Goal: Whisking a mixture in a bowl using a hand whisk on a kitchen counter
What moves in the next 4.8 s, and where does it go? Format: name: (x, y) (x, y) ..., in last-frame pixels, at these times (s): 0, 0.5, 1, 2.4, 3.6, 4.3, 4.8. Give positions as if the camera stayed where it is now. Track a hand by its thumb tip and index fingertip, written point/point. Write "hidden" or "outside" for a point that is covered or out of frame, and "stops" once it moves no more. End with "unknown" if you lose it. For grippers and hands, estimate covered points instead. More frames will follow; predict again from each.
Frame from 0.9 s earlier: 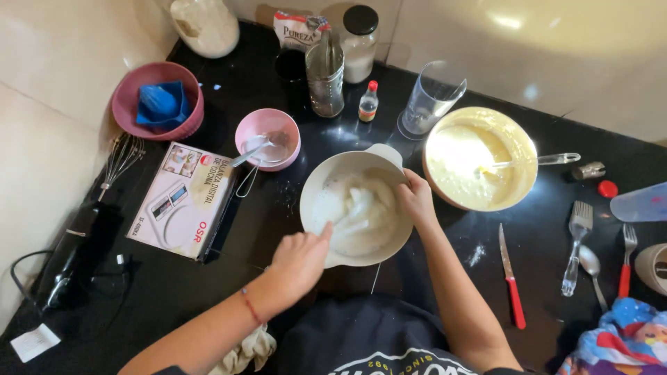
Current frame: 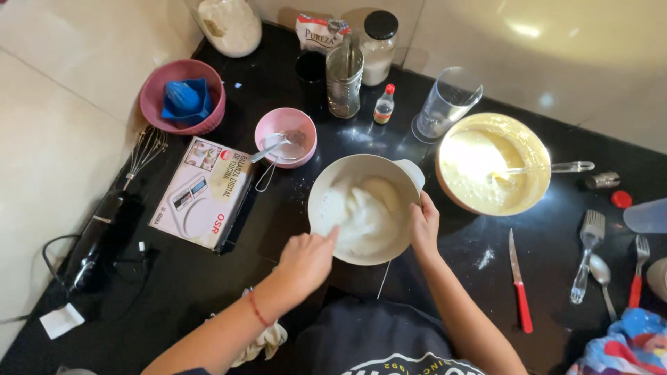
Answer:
white mixing bowl with spout: (365, 209) (368, 211) (370, 215) (389, 229) (370, 194) stops
metal hand whisk: (351, 222) (360, 226) (361, 216) (364, 209) (353, 192) (357, 194) (352, 182)
left hand: (323, 245)/(337, 230) (319, 247)/(342, 227) (320, 236)/(341, 218) (337, 222)/(346, 221) (325, 201)/(332, 209) (333, 204)/(342, 209) (326, 198)/(336, 199)
right hand: (412, 207)/(409, 188) (418, 208)/(419, 205) (420, 207)/(419, 202) (421, 191)/(402, 173) (424, 197)/(422, 170) stops

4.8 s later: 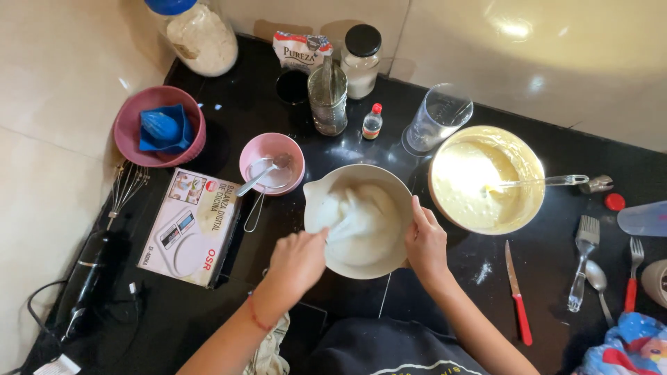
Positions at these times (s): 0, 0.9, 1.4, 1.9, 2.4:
left hand: (314, 243)/(324, 239) (313, 237)/(322, 234) (314, 239)/(326, 229) (316, 236)/(325, 226) (325, 238)/(335, 225)

